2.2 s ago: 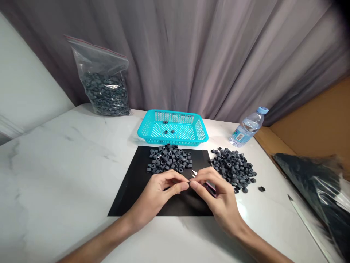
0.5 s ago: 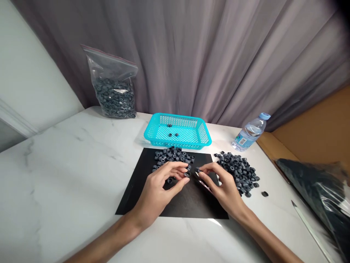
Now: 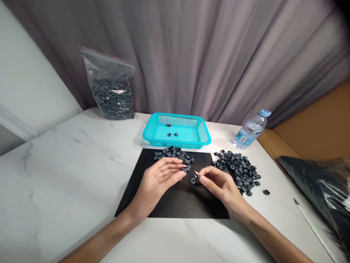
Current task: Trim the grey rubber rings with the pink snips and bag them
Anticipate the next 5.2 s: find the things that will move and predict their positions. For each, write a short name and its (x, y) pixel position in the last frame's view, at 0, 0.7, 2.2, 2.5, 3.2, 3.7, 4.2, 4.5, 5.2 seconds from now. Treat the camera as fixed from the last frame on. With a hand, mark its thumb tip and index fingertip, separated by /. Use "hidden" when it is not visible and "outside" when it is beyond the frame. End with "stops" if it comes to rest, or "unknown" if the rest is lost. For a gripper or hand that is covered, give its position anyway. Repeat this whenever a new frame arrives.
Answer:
grey rubber ring: (185, 170) (182, 164) (155, 134) stops
grey rubber ring: hidden hidden (188, 176) (189, 175) (191, 184) (192, 189) (189, 186) (187, 181) (188, 182)
grey rubber ring: (199, 178) (196, 182) (195, 182) (196, 185) (195, 188) (197, 190) (195, 188) stops
left hand: (185, 172)/(181, 163) (183, 162)/(180, 156) (186, 174)/(188, 175) (185, 175)/(189, 178) (188, 180)/(191, 185) (190, 180)/(192, 187) (188, 180)/(191, 183) (186, 178)/(188, 180) (187, 176)/(188, 182)
right hand: (201, 178)/(199, 179) (196, 181)/(195, 183) (199, 187)/(200, 179) (196, 189)/(197, 185) (197, 190)/(198, 190) (194, 194)/(197, 191) (198, 191)/(196, 187) (198, 192)/(194, 180) (197, 191)/(195, 186)

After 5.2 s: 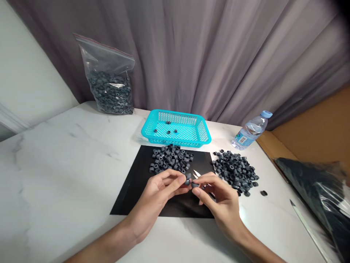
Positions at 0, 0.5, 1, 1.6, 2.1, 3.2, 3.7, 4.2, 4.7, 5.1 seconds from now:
pink snips: (206, 186) (206, 186) (206, 186) (204, 180) (207, 171) (205, 183) stops
grey rubber ring: (188, 181) (188, 178) (181, 171) (181, 169) (185, 175) (187, 176) (189, 179) (190, 182) (191, 184) (192, 185)
grey rubber ring: (195, 186) (193, 183) (193, 157) (193, 133) stops
left hand: (186, 175)/(187, 181) (185, 175)/(186, 181) (176, 168)/(176, 169) (177, 167)/(181, 165) (184, 173)/(187, 171) (185, 177)/(186, 174) (187, 179)/(190, 174) (188, 180)/(192, 177) (191, 182)/(196, 179) (191, 182)/(196, 181)
right hand: (196, 190)/(194, 186) (198, 187)/(200, 189) (187, 132)/(188, 127) (200, 181)/(200, 178) (210, 172)/(204, 175) (208, 188)/(202, 172) (207, 187)/(205, 172) (208, 187)/(207, 175) stops

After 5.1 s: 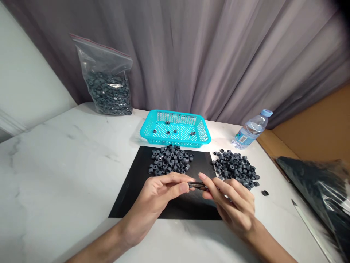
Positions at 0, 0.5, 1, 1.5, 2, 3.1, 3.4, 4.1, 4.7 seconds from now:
pink snips: (206, 187) (206, 188) (211, 186) (206, 187) (207, 188) (203, 174) stops
grey rubber ring: (191, 187) (192, 188) (192, 184) (192, 186) (193, 186) (162, 132) (156, 122) stops
left hand: (190, 184)/(196, 182) (192, 184)/(198, 182) (191, 183)/(196, 182) (190, 183)/(196, 180) (192, 184)/(197, 182) (173, 122)/(175, 124) (189, 179)/(188, 173) (182, 187)/(189, 182) (187, 187)/(192, 180)
right hand: (210, 187)/(206, 178) (211, 189)/(206, 180) (215, 189)/(212, 178) (210, 188)/(207, 177) (212, 191)/(208, 180) (201, 173)/(201, 168) (200, 175)/(201, 168) stops

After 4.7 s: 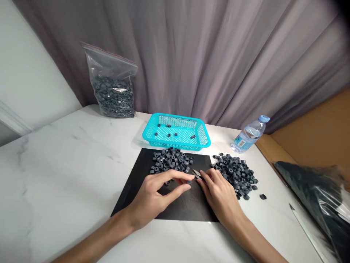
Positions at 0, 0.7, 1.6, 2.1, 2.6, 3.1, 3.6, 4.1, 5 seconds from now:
pink snips: (202, 178) (203, 178) (202, 177) (204, 176) (210, 176) (208, 177) (204, 178) (199, 180) (199, 180)
grey rubber ring: (186, 181) (189, 177) (186, 173) (167, 125) stops
grey rubber ring: hidden hidden hidden hidden hidden (189, 150) (174, 166) stops
grey rubber ring: hidden hidden hidden hidden hidden hidden hidden (188, 158) (191, 166)
left hand: (188, 188)/(193, 181) (187, 176)/(193, 175) (187, 170)/(191, 171) (193, 145)/(192, 142) (193, 157)/(193, 160) (189, 150)/(189, 152) (172, 165)/(175, 164) (172, 172)/(174, 164) (171, 167)/(176, 163)
right hand: (200, 179)/(201, 172) (201, 179)/(201, 173) (200, 179)/(201, 174) (199, 178)/(200, 176) (199, 176)/(199, 174) (199, 178)/(199, 174) (193, 166)/(188, 156) (189, 158)/(187, 159) (190, 163)/(191, 164)

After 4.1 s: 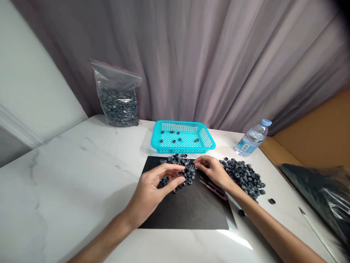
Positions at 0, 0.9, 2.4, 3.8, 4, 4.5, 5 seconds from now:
grey rubber ring: (183, 174) (183, 173) (187, 178) (181, 178) (183, 178) (187, 180) (186, 176)
grey rubber ring: (195, 164) (199, 172) hidden (194, 194) (191, 197) (196, 181) (193, 176)
left hand: (183, 179)/(184, 171) (182, 175)/(186, 170) (186, 179)/(189, 179) (181, 180)/(184, 182) (183, 177)/(183, 177) (188, 183)/(188, 173) (188, 182)/(186, 170)
right hand: (196, 164)/(194, 165) (198, 169)/(198, 170) (188, 185)/(185, 177) (197, 201)/(192, 197) (196, 195)/(194, 199) (202, 181)/(200, 184) (197, 178)/(193, 174)

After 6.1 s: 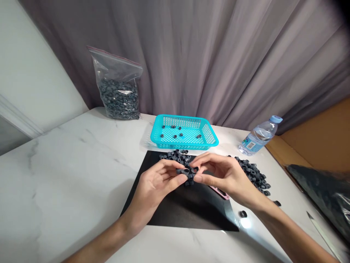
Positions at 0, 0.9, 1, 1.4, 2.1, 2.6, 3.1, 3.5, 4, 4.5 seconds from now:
grey rubber ring: (194, 170) (192, 170) (192, 170) (187, 176) hidden hidden hidden hidden hidden hidden
left hand: (186, 175)/(184, 169) (184, 173)/(186, 169) (183, 173)/(186, 169) (175, 168)/(184, 170) (175, 132)/(175, 136) (182, 131)/(183, 133) (176, 150)/(177, 150) (184, 147)/(178, 148) (180, 151)/(180, 154) (180, 158)/(178, 162)
right hand: (196, 180)/(193, 168) (196, 177)/(191, 167) (195, 177)/(190, 168) (188, 182)/(182, 173) (205, 156)/(202, 148) (211, 150)/(202, 147) (208, 142)/(200, 140) (208, 140)/(202, 138) (208, 144)/(202, 142) (197, 150)/(188, 146)

